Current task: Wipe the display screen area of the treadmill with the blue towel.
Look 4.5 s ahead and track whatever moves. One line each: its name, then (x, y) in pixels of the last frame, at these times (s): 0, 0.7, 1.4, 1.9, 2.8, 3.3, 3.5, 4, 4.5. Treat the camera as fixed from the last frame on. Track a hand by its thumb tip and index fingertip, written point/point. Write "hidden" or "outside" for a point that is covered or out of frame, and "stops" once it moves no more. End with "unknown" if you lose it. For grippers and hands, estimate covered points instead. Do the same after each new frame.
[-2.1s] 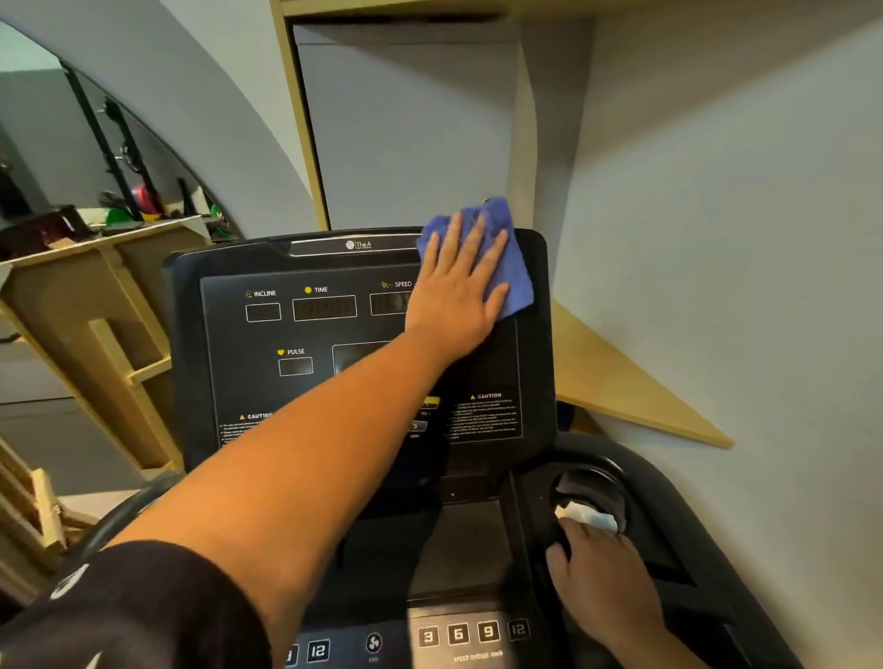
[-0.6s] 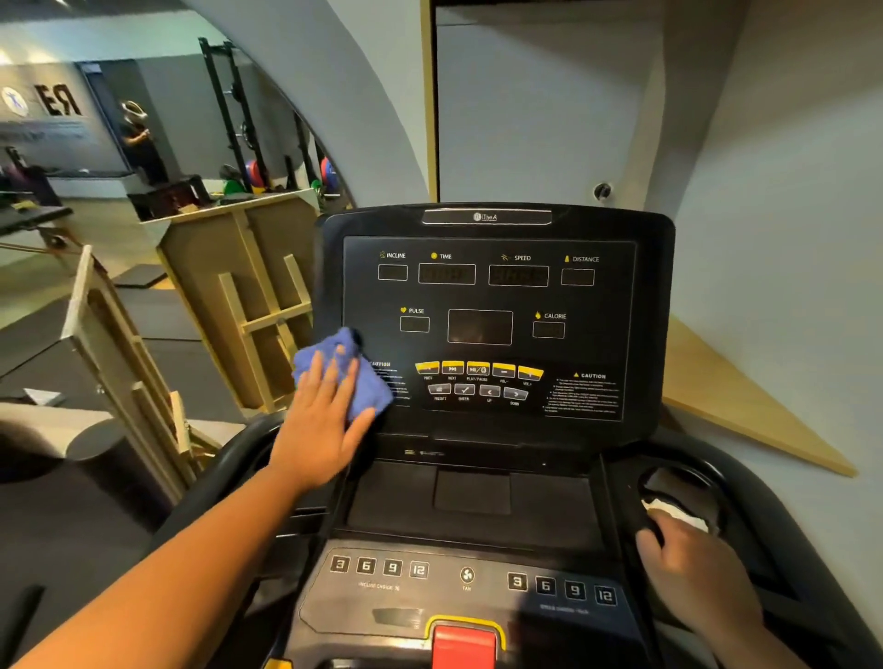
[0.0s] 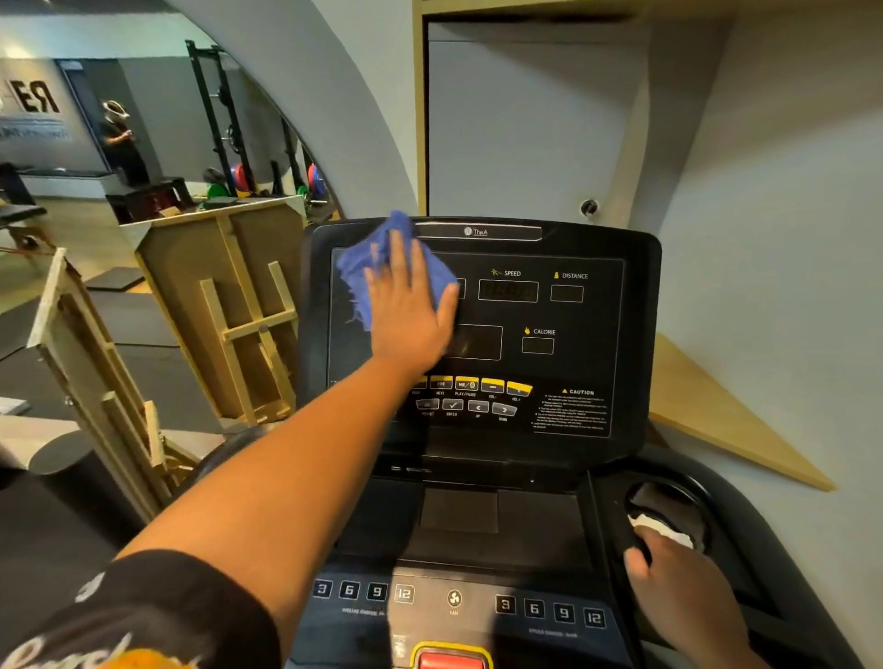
blue towel: (396, 270) (472, 337) (480, 455) (505, 455) (488, 527) (481, 508) (496, 460) (598, 353) (540, 281)
left hand: (453, 286)/(414, 245) (526, 391)/(496, 315) (494, 439)/(483, 385) (486, 481)/(491, 429) (459, 478)/(455, 454) (443, 460)/(447, 455) (436, 388)/(456, 388) (357, 366)/(351, 351) (296, 378)/(295, 364)
right hand: (634, 541)/(625, 527) (632, 541)/(630, 525) (500, 452)/(507, 444) (518, 402)/(521, 380) (521, 452)/(506, 455) (514, 491)/(525, 489) (544, 434)/(535, 417) (601, 329)/(589, 337) (473, 297)/(528, 260)

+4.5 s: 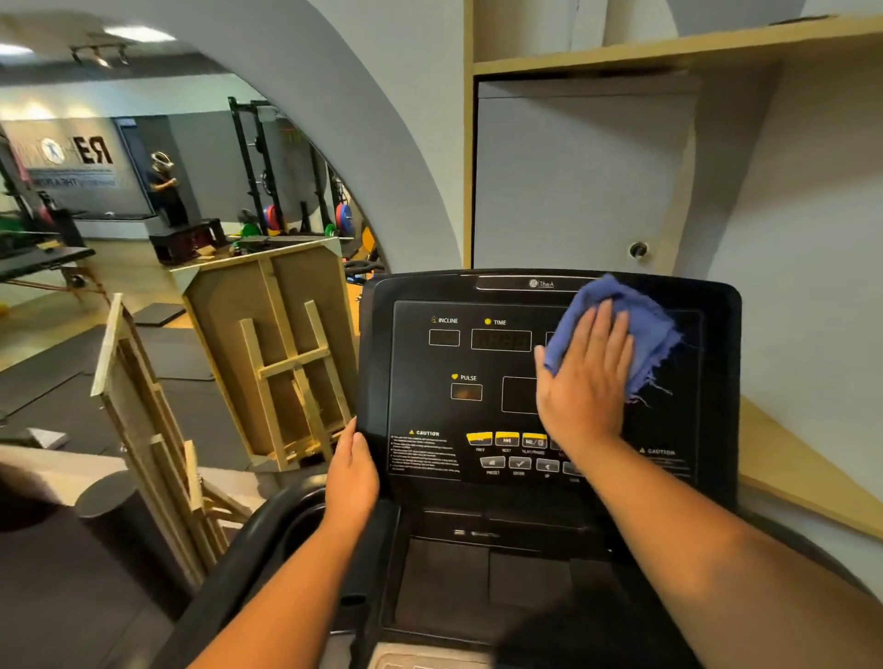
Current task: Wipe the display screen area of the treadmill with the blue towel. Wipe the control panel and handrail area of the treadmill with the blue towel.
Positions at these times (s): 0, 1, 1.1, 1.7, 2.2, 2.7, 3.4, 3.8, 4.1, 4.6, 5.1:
blue towel: (613, 335) (506, 330) (468, 336) (429, 377) (510, 448) (476, 418) (492, 454) (620, 467) (703, 474) (612, 606) (463, 640)
left hand: (356, 433)/(353, 417) (358, 432)/(369, 415) (359, 432)/(371, 416) (361, 436)/(363, 416) (363, 436)/(368, 426) (362, 432)/(371, 426) (362, 434)/(372, 423) (358, 437)/(378, 426) (359, 438)/(384, 428) (537, 536)/(526, 503) (439, 572)/(448, 568)
right hand: (540, 351)/(597, 312) (445, 366)/(479, 313) (404, 373)/(435, 316) (368, 433)/(389, 366) (477, 494)/(483, 440) (462, 474)/(441, 429) (475, 513)/(451, 470) (600, 516)/(585, 468) (679, 521)/(672, 468) (640, 533)/(607, 531) (572, 592)/(548, 597)

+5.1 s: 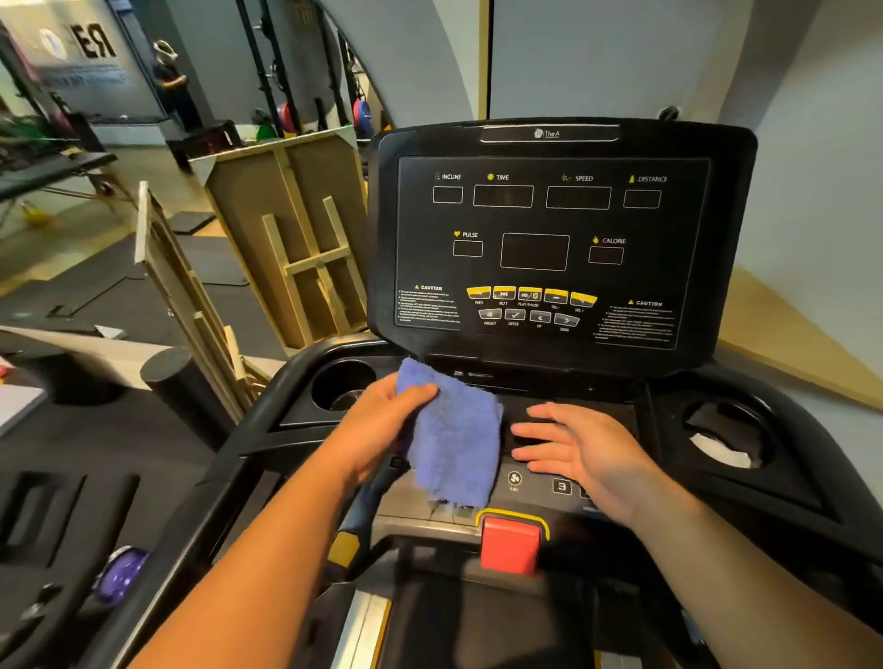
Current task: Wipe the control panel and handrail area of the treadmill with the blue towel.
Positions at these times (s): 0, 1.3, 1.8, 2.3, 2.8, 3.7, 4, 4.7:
blue towel: (453, 435) (375, 432) (593, 506) (434, 458) (412, 471) (696, 558) (651, 503) outside
left hand: (434, 385)/(443, 386) (404, 418)/(404, 431) (651, 558)/(633, 502) (412, 451)/(413, 427) (460, 483)/(441, 450) (674, 465)/(702, 479) (591, 437)/(617, 442) outside
right hand: (547, 404)/(528, 411) (725, 523)/(715, 517) (693, 495)/(701, 474) (695, 498)/(701, 474) (697, 497)/(702, 474) (738, 457)/(680, 476) (696, 486)/(670, 461) (787, 590)/(762, 574)

